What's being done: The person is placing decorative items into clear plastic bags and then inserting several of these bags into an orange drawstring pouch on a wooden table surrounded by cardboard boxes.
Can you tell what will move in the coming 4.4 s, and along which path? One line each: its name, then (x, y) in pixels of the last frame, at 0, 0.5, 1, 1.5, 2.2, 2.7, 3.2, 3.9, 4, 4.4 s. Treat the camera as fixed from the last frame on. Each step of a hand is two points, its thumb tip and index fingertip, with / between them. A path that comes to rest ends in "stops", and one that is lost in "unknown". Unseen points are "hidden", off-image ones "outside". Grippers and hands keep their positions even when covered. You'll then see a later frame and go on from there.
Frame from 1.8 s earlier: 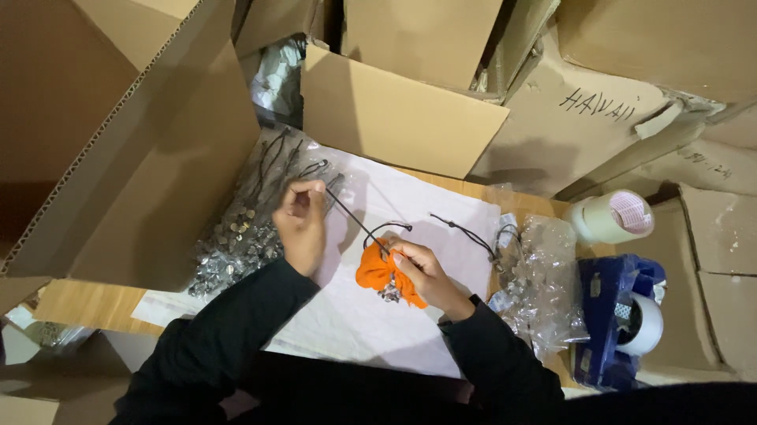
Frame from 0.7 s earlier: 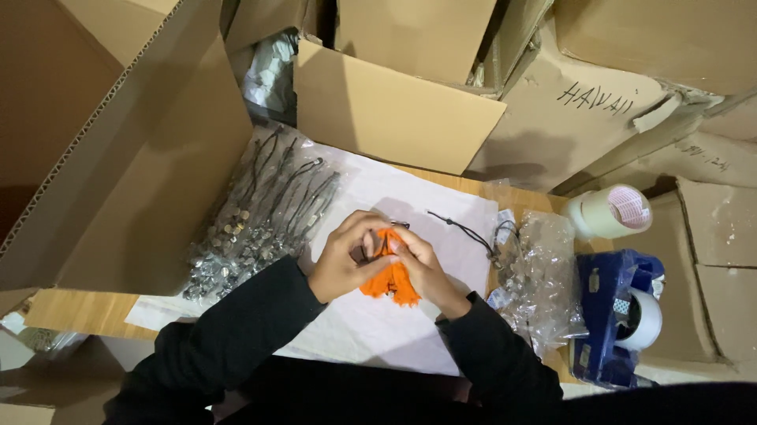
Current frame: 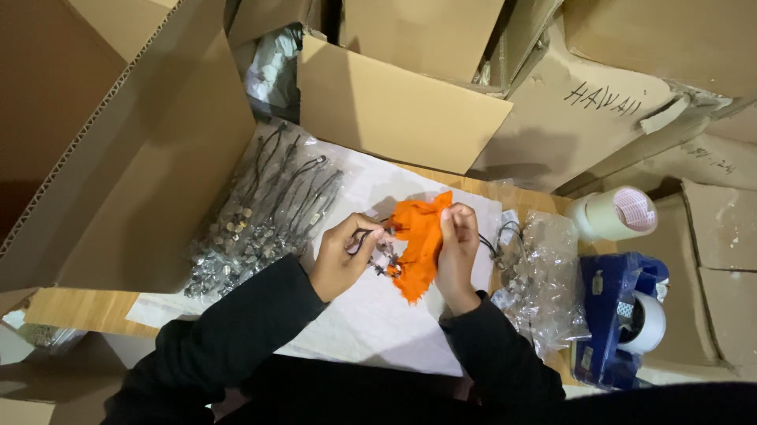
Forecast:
orange cloth: (420, 241) (400, 260) (391, 266) (394, 272) (387, 268) (386, 260) (390, 252) (481, 217) (473, 214) (390, 248)
black cord necklace with silver beads: (384, 248) (379, 242) (376, 228) (381, 230) (372, 227) (369, 223) (371, 222) (383, 229) (382, 230) (363, 243)
left hand: (381, 234)/(384, 232) (380, 235)/(381, 236) (368, 223)/(369, 225) (373, 224)/(374, 227) (359, 211)/(361, 214) (352, 206)/(353, 208) (344, 206)/(347, 207) (360, 219)/(363, 220) (360, 219)/(362, 219) (380, 241)/(380, 241)
right hand: (446, 212)/(448, 216) (385, 244)/(392, 235) (390, 244)/(394, 231) (399, 242)/(400, 237) (380, 252)/(390, 230) (386, 247)/(395, 234) (395, 242)/(399, 232) (502, 219)/(518, 217) (493, 213)/(511, 218) (392, 249)/(391, 224)

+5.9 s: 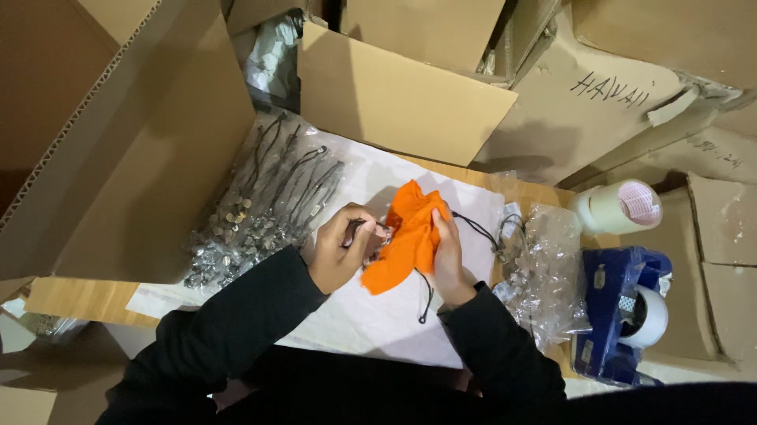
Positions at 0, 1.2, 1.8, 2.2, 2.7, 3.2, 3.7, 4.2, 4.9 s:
orange cloth: (408, 236) (403, 240) (389, 255) (403, 255) (399, 258) (413, 244) (395, 252) (396, 254) (400, 256)
black cord necklace with silver beads: (382, 235) (374, 225) (368, 235) (380, 228) (370, 234) (378, 243) (367, 235) (367, 235) (408, 322)
left hand: (373, 224)/(375, 222) (369, 210)/(370, 210) (385, 228)/(386, 228) (378, 224)/(379, 224) (387, 227)/(386, 224) (389, 231)/(391, 226) (384, 231)/(388, 226) (386, 229)/(389, 227) (391, 242)/(391, 240)
right hand: (431, 206)/(427, 198) (416, 223)/(419, 213) (393, 236)/(395, 241) (425, 218)/(420, 235) (394, 237)/(399, 240) (428, 225)/(421, 217) (392, 236)/(397, 234) (396, 234)/(398, 234) (404, 229)/(405, 234)

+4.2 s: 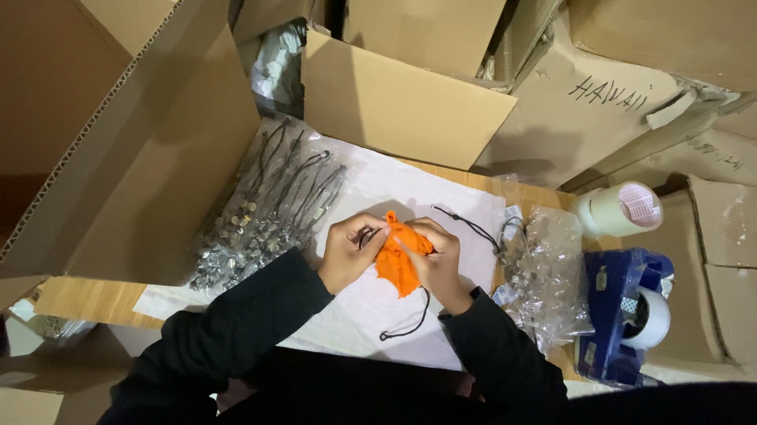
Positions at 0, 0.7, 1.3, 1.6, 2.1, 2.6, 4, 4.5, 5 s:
black cord necklace with silver beads: (369, 236) (410, 322) (410, 326) (411, 326) (410, 326) (410, 327) (377, 232) (384, 232) (387, 232)

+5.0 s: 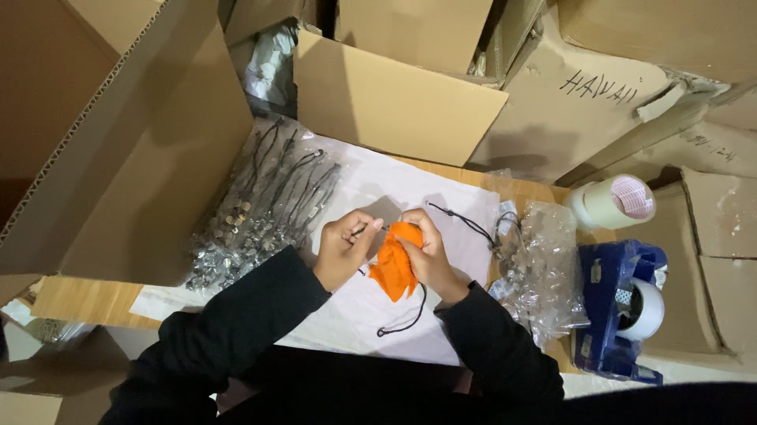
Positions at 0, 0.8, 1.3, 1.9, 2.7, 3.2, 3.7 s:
black cord necklace with silver beads: (382, 229) (376, 226) (372, 223) (371, 222) (368, 219) (362, 216) (369, 220)
left hand: (377, 221)/(374, 234) (365, 213)/(363, 226) (355, 206)/(355, 220) (355, 208)/(355, 222) (348, 201)/(351, 213) (339, 194)/(345, 205) (371, 236)/(363, 205)
right hand: (399, 232)/(404, 224) (390, 236)/(390, 233) (385, 241)/(381, 228) (384, 239)/(381, 237) (386, 234)/(387, 238) (381, 238)/(384, 245) (388, 232)/(387, 240)

